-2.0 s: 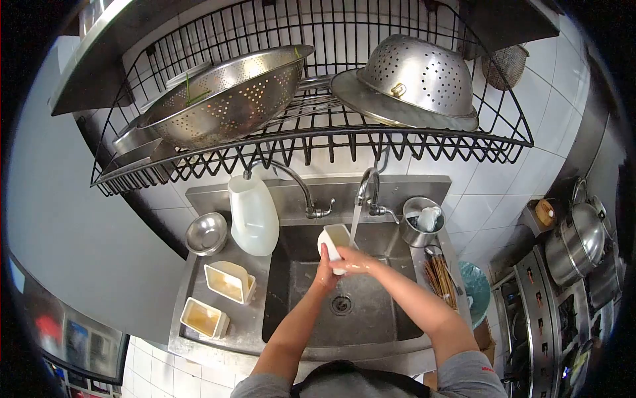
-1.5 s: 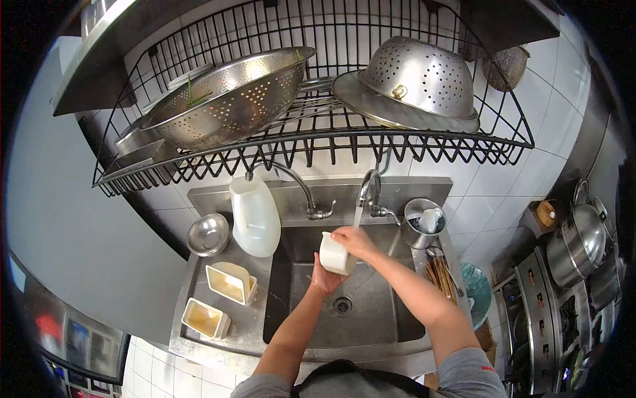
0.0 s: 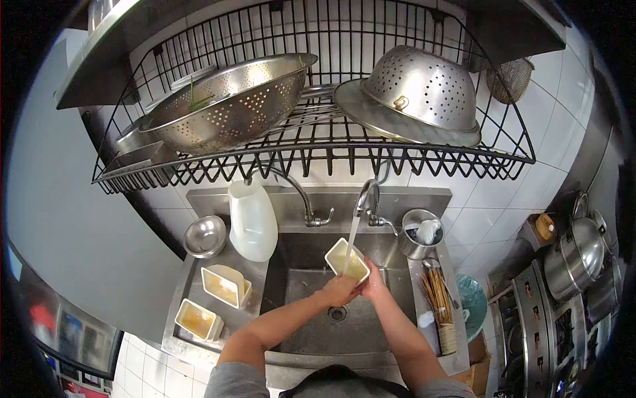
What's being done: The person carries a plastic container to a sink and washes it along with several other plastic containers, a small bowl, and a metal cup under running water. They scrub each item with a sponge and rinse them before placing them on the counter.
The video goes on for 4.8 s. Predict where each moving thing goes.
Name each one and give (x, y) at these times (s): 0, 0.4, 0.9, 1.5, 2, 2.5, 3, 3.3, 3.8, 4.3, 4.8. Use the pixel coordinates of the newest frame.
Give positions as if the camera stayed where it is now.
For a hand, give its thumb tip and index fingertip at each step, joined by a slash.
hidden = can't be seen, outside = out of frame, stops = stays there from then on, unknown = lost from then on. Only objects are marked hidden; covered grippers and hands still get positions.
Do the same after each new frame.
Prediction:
white rectangular plastic container: (347, 262) (350, 276) (345, 284) (342, 262) (335, 272) (277, 323) (251, 365) (248, 369) (236, 362) stops
white rectangular plastic container: (224, 286) (224, 286) (224, 286) (224, 286) (224, 286) (224, 286) (234, 263) (333, 262) (334, 267) (363, 261) (342, 266)
left hand: (360, 293)/(358, 279) (366, 262)/(355, 263) (348, 242)/(343, 253) (285, 301)/(287, 298) (299, 308)/(300, 303) (260, 317)/(266, 312) (262, 384)/(267, 381) (260, 390)/(261, 384) (299, 340)/(304, 328) (366, 253)/(359, 234) (325, 264)/(349, 270)
right hand: (366, 257)/(350, 261) (360, 264)/(353, 273) (352, 264)/(350, 264) (339, 273)/(342, 267) (339, 248)/(341, 249) (259, 279)/(250, 270) (252, 285)/(253, 276) (338, 281)/(338, 273) (339, 255)/(340, 257) (375, 244)/(368, 243) (335, 238)/(334, 240)

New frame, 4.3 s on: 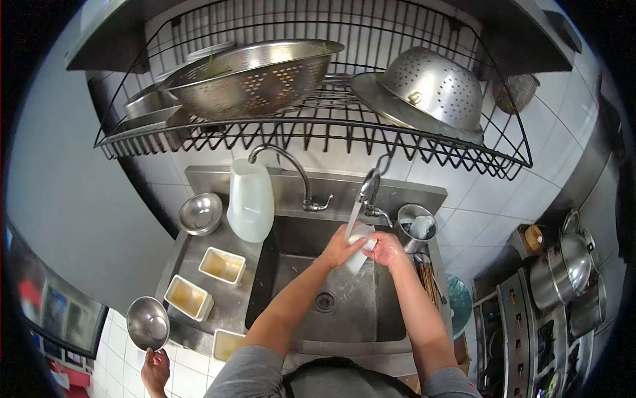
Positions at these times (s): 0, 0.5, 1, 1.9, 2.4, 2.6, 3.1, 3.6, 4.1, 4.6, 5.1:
white rectangular plastic container: (359, 248) (336, 253) (335, 243) (346, 254) (352, 257) (350, 262) (368, 257) (363, 256) (363, 256) (352, 260) (348, 255)
left hand: (363, 240)/(357, 221) (320, 249)/(344, 256) (319, 245)/(339, 248) (334, 240)/(331, 248) (350, 268)/(335, 245) (348, 260)/(340, 249) (361, 236)/(357, 241) (354, 242)/(351, 239) (349, 244)/(349, 235) (351, 275)/(353, 267) (362, 267)/(363, 272)
right hand: (372, 233)/(365, 231) (334, 223)/(333, 225) (342, 271)/(337, 267) (357, 240)/(357, 246) (367, 244)/(352, 248) (366, 246)/(349, 252) (384, 241)/(368, 247) (379, 239)/(364, 245) (377, 241)/(363, 247) (362, 240)/(349, 247) (361, 244)/(347, 247)

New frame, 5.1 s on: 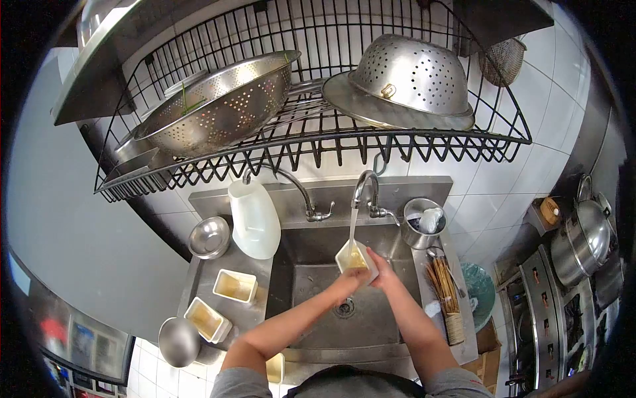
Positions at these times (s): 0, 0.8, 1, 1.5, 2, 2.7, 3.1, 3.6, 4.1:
white rectangular plastic container: (356, 261) (360, 252) (365, 252) (361, 258) (353, 268) (343, 257) (333, 254) (337, 252) (329, 261)
left hand: (369, 272)/(372, 277) (371, 274)/(371, 272) (361, 274)/(360, 271) (367, 277)/(367, 276) (356, 243)/(350, 249) (339, 249)/(330, 246) (312, 243)/(334, 241) (319, 243)/(337, 241) (306, 254)/(320, 267)
right hand: (368, 248)/(354, 253) (376, 237)/(363, 242) (382, 237)/(364, 241) (376, 245)/(361, 248) (360, 244)/(365, 235) (343, 246)/(342, 248) (354, 292)/(339, 278) (348, 280)/(346, 275) (339, 243)/(338, 246)

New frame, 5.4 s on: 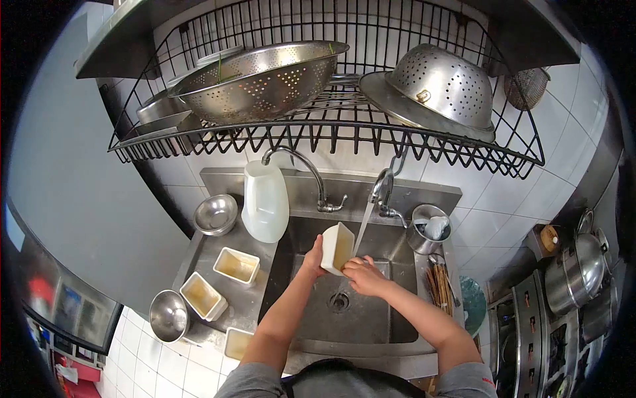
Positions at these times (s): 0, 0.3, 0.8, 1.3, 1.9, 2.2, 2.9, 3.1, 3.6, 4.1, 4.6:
white rectangular plastic container: (338, 249) (342, 249) (343, 249) (330, 240) (332, 246) (331, 250) (228, 338) (229, 355) (240, 351) stops
white rectangular plastic container: (237, 266) (237, 266) (237, 266) (237, 266) (237, 266) (237, 266) (237, 266) (237, 266) (252, 266) (348, 257) (366, 246)
left hand: (320, 235)/(334, 238) (325, 236)/(338, 242) (327, 235)/(338, 242) (328, 230)/(322, 218) (320, 239)/(332, 236) (318, 249)/(333, 250) (196, 323)/(215, 323) (214, 337)/(223, 330) (212, 333)/(209, 320) (327, 273)/(332, 265) (370, 241)/(366, 223)
right hand: (356, 281)/(345, 273) (354, 279)/(350, 274) (352, 281)/(350, 272) (356, 257)/(356, 258) (334, 224)/(331, 222) (336, 262)/(332, 249) (264, 361)/(249, 356) (270, 377)/(252, 373) (269, 283)/(269, 283) (352, 244)/(350, 245) (377, 226)/(373, 223)

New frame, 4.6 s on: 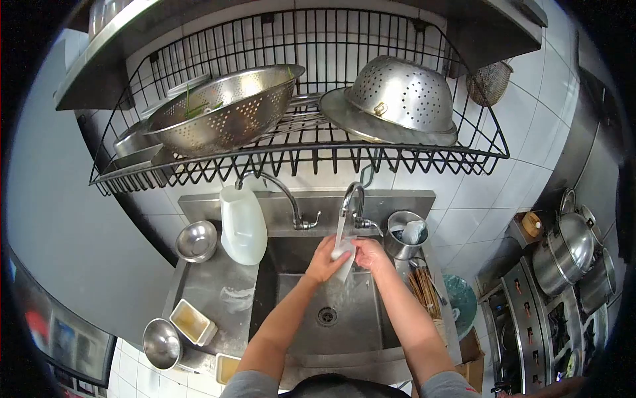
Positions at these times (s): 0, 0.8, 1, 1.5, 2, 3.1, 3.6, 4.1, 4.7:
white rectangular plastic container: (344, 259) (337, 255) (336, 256) (348, 264) (330, 264) (357, 317) (351, 308) (345, 299) (331, 284)
left hand: (346, 253)/(341, 237) (318, 254)/(341, 254) (316, 253)/(340, 255) (342, 242)/(340, 250) (336, 260)/(325, 243) (376, 304)/(373, 303) unknown
right hand: (352, 238)/(348, 236) (335, 290)/(336, 270) (340, 286)/(343, 275) (356, 243)/(356, 247) (333, 236)/(327, 241) (381, 313)/(383, 310) unknown

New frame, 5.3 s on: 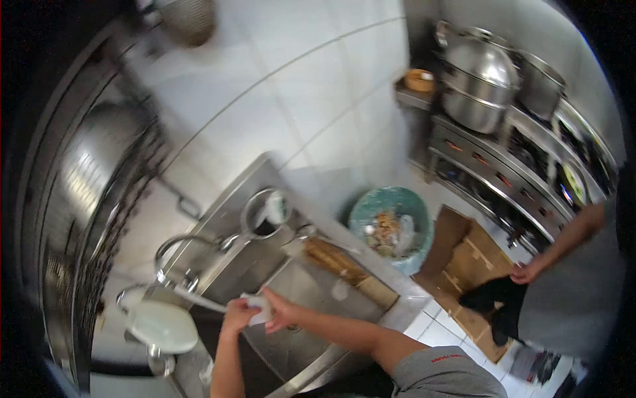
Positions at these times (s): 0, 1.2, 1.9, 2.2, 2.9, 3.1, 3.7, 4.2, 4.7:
white rectangular plastic container: (257, 308) (239, 314) (213, 314) (233, 322) (254, 324) (244, 338) (240, 344) (239, 341) (236, 341)
soapy sponge: (275, 208) (275, 208) (275, 208) (275, 208) (275, 208) (271, 206) (266, 258) (240, 308) (240, 309)
left hand: (258, 309)/(254, 306) (213, 298)/(216, 300) (203, 320)/(208, 315) (207, 318)/(209, 308) (226, 317)/(238, 319) (222, 340)/(230, 337) (213, 352)/(231, 343) stops
right hand: (263, 289)/(262, 306) (217, 305)/(222, 299) (220, 323)/(220, 318) (235, 308)/(233, 310) (254, 295)/(254, 292) (247, 238)/(246, 228) (247, 265)/(234, 258) (222, 331)/(224, 322) (228, 337)/(223, 330)

